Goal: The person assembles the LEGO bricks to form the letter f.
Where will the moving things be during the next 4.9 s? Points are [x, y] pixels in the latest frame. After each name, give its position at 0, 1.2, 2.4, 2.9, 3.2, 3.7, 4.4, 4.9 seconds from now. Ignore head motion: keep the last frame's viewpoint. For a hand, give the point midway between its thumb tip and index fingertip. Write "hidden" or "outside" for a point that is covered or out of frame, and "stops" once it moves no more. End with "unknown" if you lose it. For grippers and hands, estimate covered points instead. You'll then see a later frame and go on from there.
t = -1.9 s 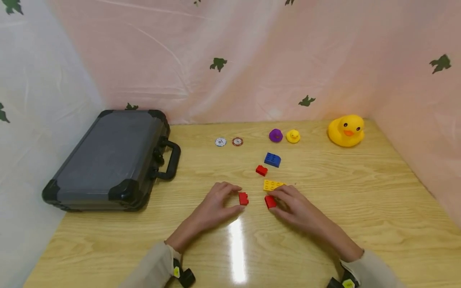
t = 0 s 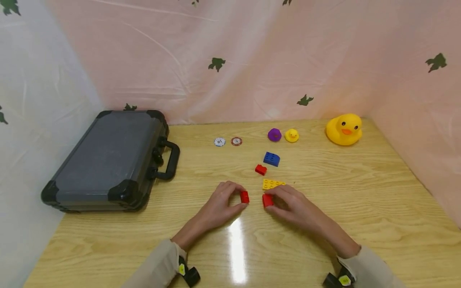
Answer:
small red LEGO brick: [268, 200] [250, 196] [246, 194] stops
right hand: [266, 201] [250, 196] [245, 197] [245, 197] [245, 197] [245, 198] [244, 197] [253, 190]

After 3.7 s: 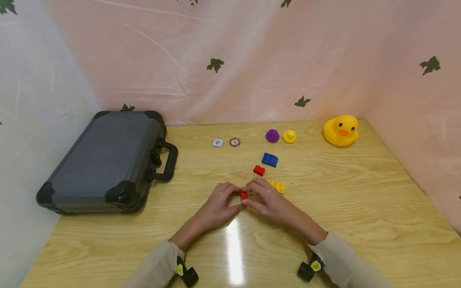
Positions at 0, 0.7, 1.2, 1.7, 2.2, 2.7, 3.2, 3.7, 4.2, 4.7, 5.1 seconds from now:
flat yellow LEGO plate: [277, 186] [277, 186] [277, 186] [277, 186] [272, 187] [273, 186] [271, 186] [264, 188] [259, 189] [252, 192] [249, 193]
right hand: [243, 199] [242, 198] [251, 190] [270, 185] [273, 188] [274, 188] [272, 188] [266, 189] [260, 191] [254, 194] [252, 195]

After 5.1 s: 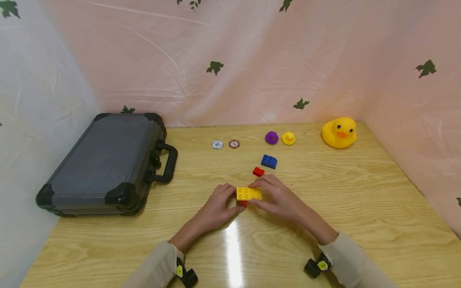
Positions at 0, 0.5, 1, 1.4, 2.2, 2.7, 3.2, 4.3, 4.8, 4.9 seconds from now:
right hand: [251, 196] [250, 197] [249, 198] [249, 197] [248, 198] [249, 198] [255, 187] [259, 172] stops

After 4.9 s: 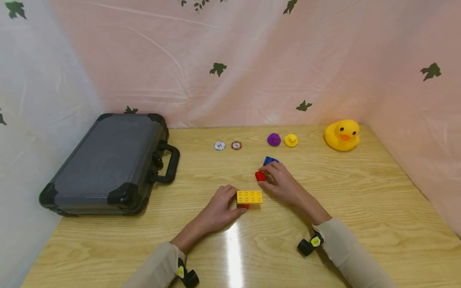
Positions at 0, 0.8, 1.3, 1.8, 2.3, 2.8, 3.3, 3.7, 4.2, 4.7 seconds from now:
small red LEGO brick: [260, 176] [259, 178] [257, 183] [252, 187] [249, 192] stops
right hand: [260, 177] [259, 180] [256, 185] [251, 189] [249, 194] stops

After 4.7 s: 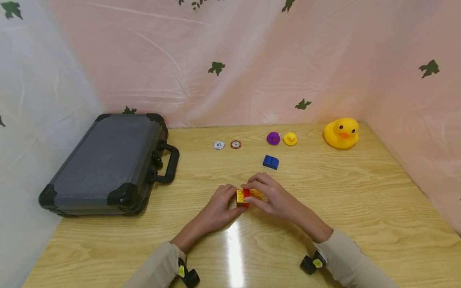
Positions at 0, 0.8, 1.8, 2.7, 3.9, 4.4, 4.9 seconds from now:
blue curved LEGO brick: [271, 162] [271, 162] [271, 162] [271, 162] [270, 161] [268, 164] [265, 170]
right hand: [246, 195] [247, 195] [256, 182] [272, 161] [271, 161] [269, 164] [266, 170]

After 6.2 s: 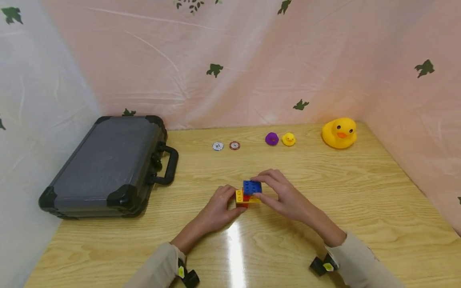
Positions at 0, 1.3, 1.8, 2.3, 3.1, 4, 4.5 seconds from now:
small red LEGO brick: [244, 204] [244, 204] [244, 205] [244, 204] [244, 204] [245, 200] [245, 192]
flat yellow LEGO plate: [249, 199] [248, 200] [248, 200] [248, 200] [248, 199] [249, 193] [248, 184]
small red LEGO brick: [246, 198] [246, 199] [246, 199] [246, 199] [246, 199] [246, 191] [245, 179]
blue curved LEGO brick: [252, 188] [252, 191] [251, 190] [252, 190] [252, 190] [252, 182] [250, 172]
left hand: [245, 202] [245, 202] [245, 202] [245, 202] [244, 201] [239, 193] [239, 185]

